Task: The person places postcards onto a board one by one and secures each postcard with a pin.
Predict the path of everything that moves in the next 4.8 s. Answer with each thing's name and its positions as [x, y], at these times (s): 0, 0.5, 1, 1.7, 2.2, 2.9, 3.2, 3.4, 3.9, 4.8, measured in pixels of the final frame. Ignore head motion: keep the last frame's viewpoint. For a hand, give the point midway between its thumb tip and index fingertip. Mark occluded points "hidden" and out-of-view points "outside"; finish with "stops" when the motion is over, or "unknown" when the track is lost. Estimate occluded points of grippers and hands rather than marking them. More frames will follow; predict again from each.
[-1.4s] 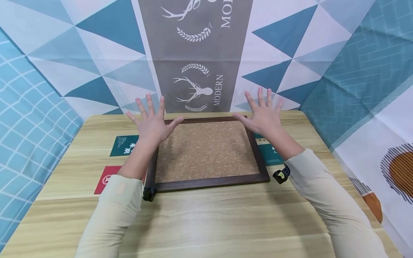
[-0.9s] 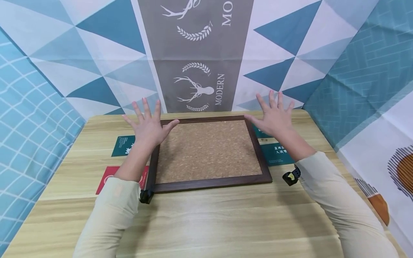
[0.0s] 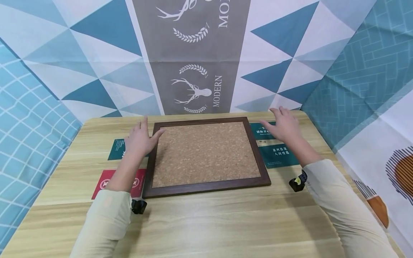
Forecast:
teal postcard with white text 一生很短: [266, 131] [266, 131] [266, 131] [266, 131] [262, 126] [263, 125] [262, 123] [264, 123] [270, 125] [271, 124]
left hand: [149, 123] [145, 131] [147, 138] [148, 145] stops
right hand: [264, 114] [273, 119] [278, 125] [282, 132] [279, 140] [281, 135] [284, 130] [284, 127] [290, 126] [291, 124]

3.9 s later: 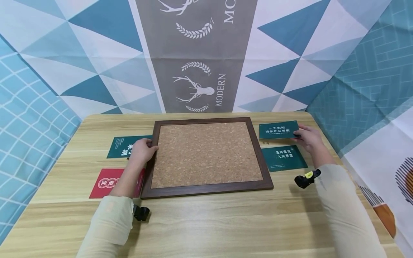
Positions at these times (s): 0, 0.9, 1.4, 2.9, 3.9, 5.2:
teal postcard with white text 一生很短: [279, 130] [281, 128] [278, 126] [263, 124] [246, 125] [227, 127]
right hand: [295, 128] [297, 126] [294, 124] [278, 124] [260, 123] [242, 125]

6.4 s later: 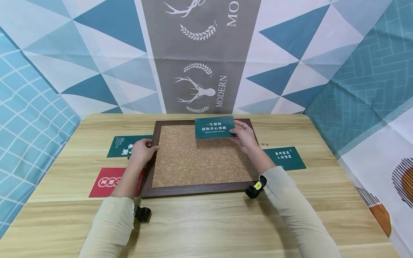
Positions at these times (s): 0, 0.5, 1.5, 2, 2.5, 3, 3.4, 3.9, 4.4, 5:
teal postcard with white text 一生很短: [215, 128] [210, 129] [200, 130] [195, 132] [191, 133] [187, 136] [185, 138] stops
right hand: [229, 125] [224, 126] [213, 128] [208, 130] [202, 131] [198, 133] [197, 135] stops

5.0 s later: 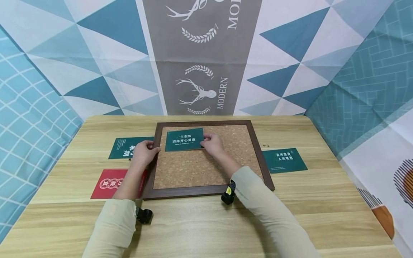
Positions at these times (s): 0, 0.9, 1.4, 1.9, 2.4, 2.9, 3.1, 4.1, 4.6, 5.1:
right hand: [198, 138] [199, 138] [202, 135] [215, 132] [223, 132] [230, 132] [233, 132] [248, 131] [254, 132] [258, 134]

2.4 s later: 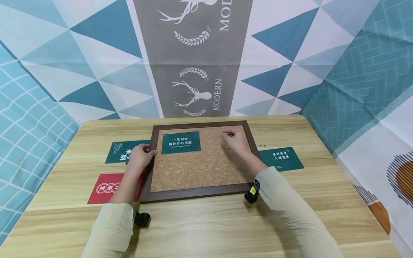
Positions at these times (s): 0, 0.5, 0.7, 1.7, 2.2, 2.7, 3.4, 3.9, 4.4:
right hand: [219, 133] [226, 132] [229, 132] [243, 131] [249, 133] [254, 134] [260, 137] [264, 139] [265, 141]

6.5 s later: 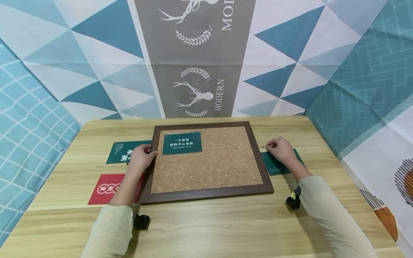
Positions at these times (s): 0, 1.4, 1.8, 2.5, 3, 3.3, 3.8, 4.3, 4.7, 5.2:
small metal pushpin: [267, 146] [263, 143] [259, 142] [252, 141] [248, 140] [245, 140] [240, 140] [236, 140] [232, 140] [229, 141]
left hand: [148, 149] [147, 149] [147, 149] [148, 149] [147, 149] [147, 147] [153, 144] [160, 142] [165, 142] [169, 142]
right hand: [265, 147] [261, 143] [257, 142] [250, 141] [245, 141] [242, 140] [237, 140] [233, 141] [229, 141] [226, 142]

